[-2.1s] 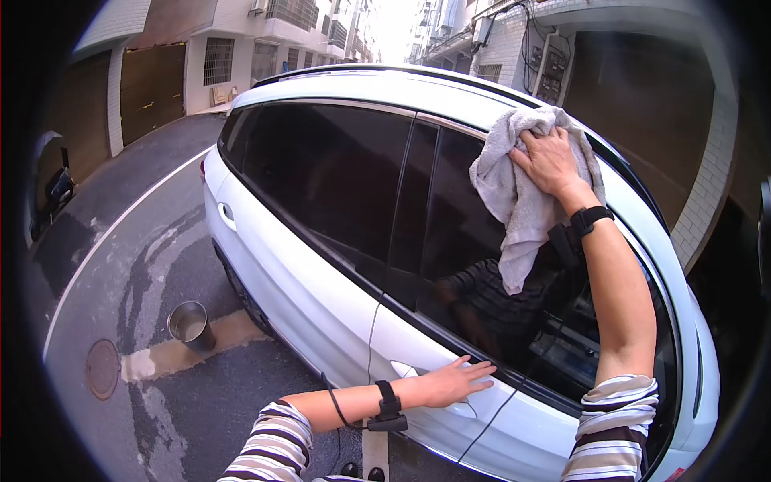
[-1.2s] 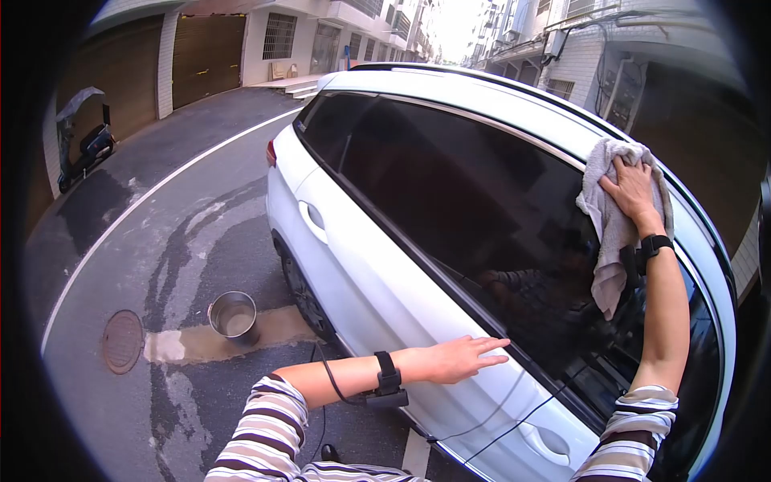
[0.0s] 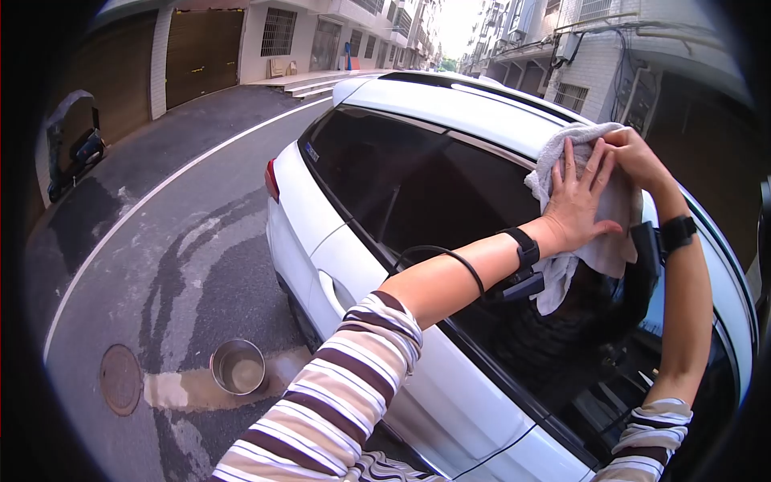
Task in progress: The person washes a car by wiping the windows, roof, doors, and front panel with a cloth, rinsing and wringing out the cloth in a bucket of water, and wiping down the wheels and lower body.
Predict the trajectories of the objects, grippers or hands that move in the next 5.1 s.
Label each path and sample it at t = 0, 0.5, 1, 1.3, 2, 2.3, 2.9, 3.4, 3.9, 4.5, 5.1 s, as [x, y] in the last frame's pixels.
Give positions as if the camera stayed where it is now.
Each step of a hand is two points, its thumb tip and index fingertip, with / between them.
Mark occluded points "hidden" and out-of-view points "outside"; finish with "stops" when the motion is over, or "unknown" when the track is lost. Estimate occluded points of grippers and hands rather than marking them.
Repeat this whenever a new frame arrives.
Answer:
light grey cloth: [583, 199] [445, 118] [357, 97] [397, 83] [553, 126] [519, 114] [562, 119] [658, 177] [669, 188] [704, 219] [695, 390]
left hand: [617, 231]/[608, 153] [450, 123]/[438, 104] [363, 87]/[357, 82] [413, 75]/[412, 70] [575, 129]/[582, 118] [506, 56]/[522, 62] [517, 93]/[525, 83] [624, 138]/[627, 118] [618, 138]/[626, 117] [567, 137]/[572, 107] [479, 112]/[484, 96]
right hand: [597, 146]/[594, 152] [542, 110]/[545, 119] [472, 148]/[471, 153] [463, 127]/[466, 133] [533, 88]/[534, 85] [510, 111]/[523, 87] [560, 121]/[576, 110] [664, 171]/[673, 160] [660, 177]/[673, 159] [710, 204]/[721, 195] [674, 396]/[693, 409]

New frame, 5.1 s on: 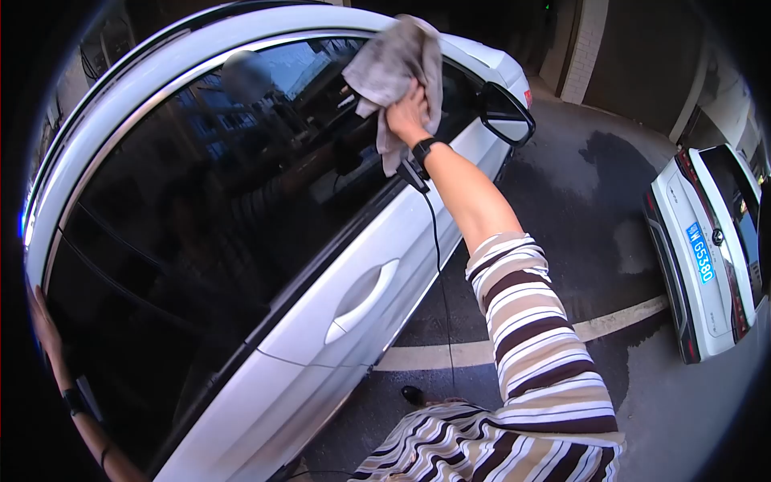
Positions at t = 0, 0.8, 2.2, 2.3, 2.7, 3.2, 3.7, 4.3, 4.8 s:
light grey cloth: [395, 75] [461, 170] [487, 154] [511, 121] [506, 108] [492, 124] [474, 146] [498, 141] [464, 176]
right hand: [387, 100]/[416, 79] [437, 156]/[439, 164] [485, 153]/[482, 138] [493, 142]/[490, 129] [493, 117]/[492, 109] [487, 151]/[475, 137] [483, 176]/[466, 156] [501, 153]/[491, 148] [467, 198]/[453, 194]

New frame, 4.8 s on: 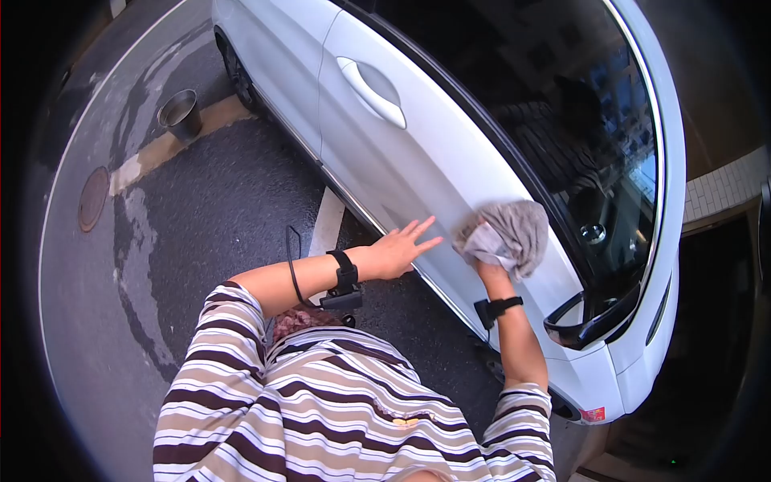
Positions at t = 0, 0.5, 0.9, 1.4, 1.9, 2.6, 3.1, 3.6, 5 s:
light grey cloth: [504, 239] [404, 114] [368, 86] [344, 72] [294, 58] [253, 8] hidden hidden [226, 14]
left hand: [407, 267]/[441, 239] [338, 202]/[356, 162] [319, 150]/[320, 116] [260, 149]/[263, 120] [219, 125]/[220, 99] [205, 70]/[205, 52] [194, 48]/[198, 33] unknown
right hand: [473, 239]/[480, 219] [378, 130]/[382, 107] [342, 92]/[346, 70] [322, 83]/[328, 63] [283, 59]/[286, 44] [245, 19]/[246, 9] unknown

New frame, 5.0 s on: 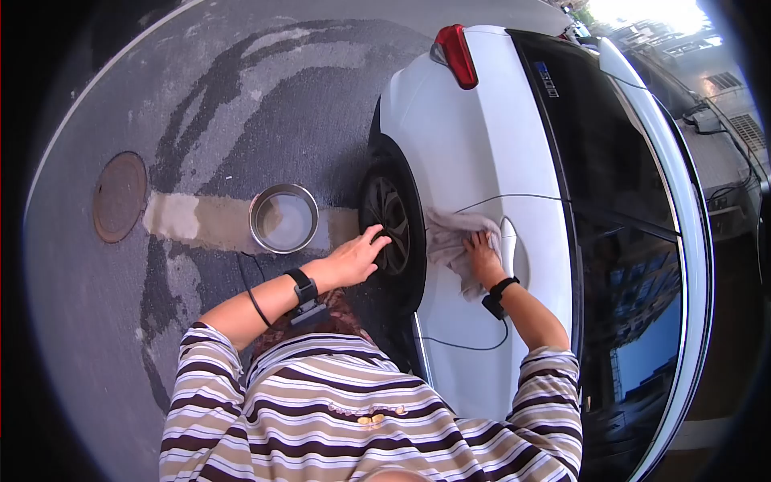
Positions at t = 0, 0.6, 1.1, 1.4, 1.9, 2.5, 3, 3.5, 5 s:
light grey cloth: [460, 243] [453, 182] [449, 135] [432, 145] [437, 207] [430, 169] [454, 110] [435, 66] [380, 131]
left hand: [373, 267]/[387, 239] [463, 202]/[449, 185] [460, 128]/[448, 134] [441, 150]/[426, 146] [453, 233]/[453, 231] [445, 186]/[443, 183] [465, 129]/[464, 126] [448, 68]/[447, 64] [386, 131]/[385, 128]
right hand: [472, 257]/[467, 240] [472, 201]/[467, 187] [469, 148]/[465, 128] [462, 167]/[454, 155] [445, 193]/[436, 190] [475, 106]/[473, 85] [475, 84]/[478, 67] stops

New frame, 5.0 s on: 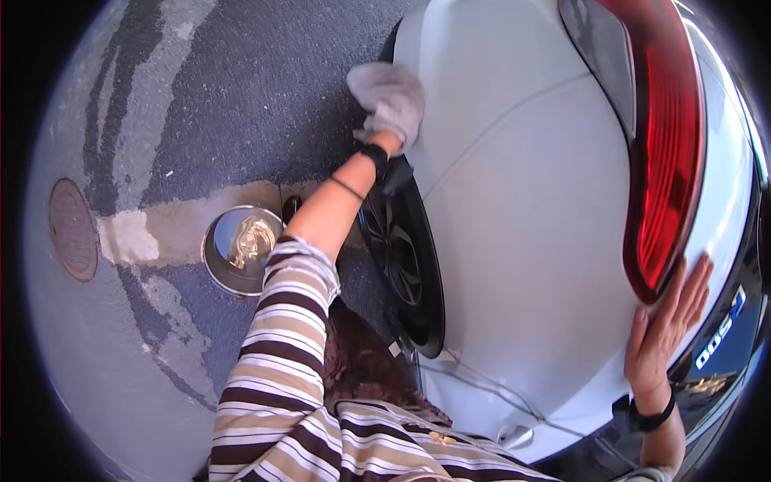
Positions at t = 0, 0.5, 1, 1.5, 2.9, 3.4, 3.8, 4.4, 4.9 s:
light grey cloth: [389, 102] [430, 300] [444, 369] [442, 416] [422, 468] [401, 461] [336, 453] [248, 316] [255, 255]
left hand: [400, 105]/[400, 95] [452, 304]/[447, 291] [457, 377]/[458, 366] [441, 420]/[459, 408] outside/[424, 481] outside [351, 473]/[350, 474] [221, 307]/[218, 296] [236, 258]/[244, 236]
right hand: [648, 304]/[688, 255] [645, 305]/[688, 283] outside [474, 452]/[465, 430] [410, 457]/[421, 452] [392, 435]/[386, 430] [337, 433]/[326, 424] [250, 349]/[265, 329] [253, 275]/[265, 268]

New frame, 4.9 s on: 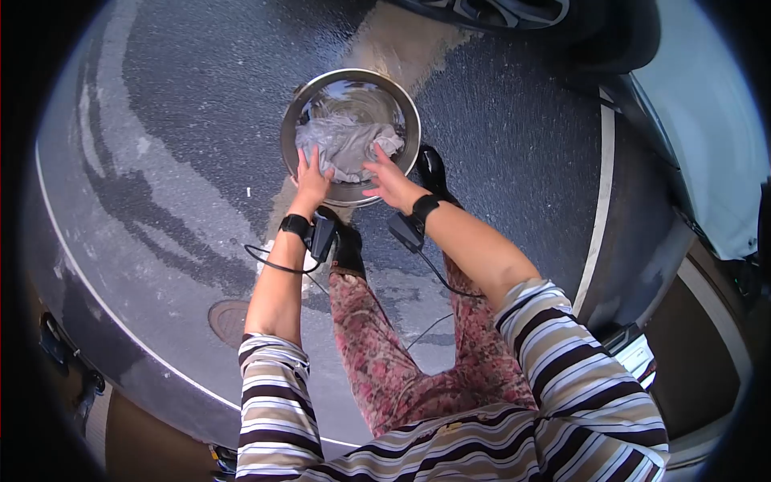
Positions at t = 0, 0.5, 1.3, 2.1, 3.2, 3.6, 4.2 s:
light grey cloth: [347, 145] [356, 140] [357, 157] [366, 142] [361, 130] [351, 163] [335, 263]
left hand: [333, 172]/[316, 144] [360, 137]/[339, 129] [349, 128]/[343, 136] [379, 140]/[379, 142] [355, 154]/[344, 148] [349, 191]/[353, 161] [282, 251]/[315, 195]
right hand: [362, 164]/[377, 146] [368, 121]/[374, 130] [363, 146]/[354, 150] [362, 151]/[360, 129] [366, 139]/[387, 137] [360, 126]/[344, 149] [339, 277]/[312, 258]

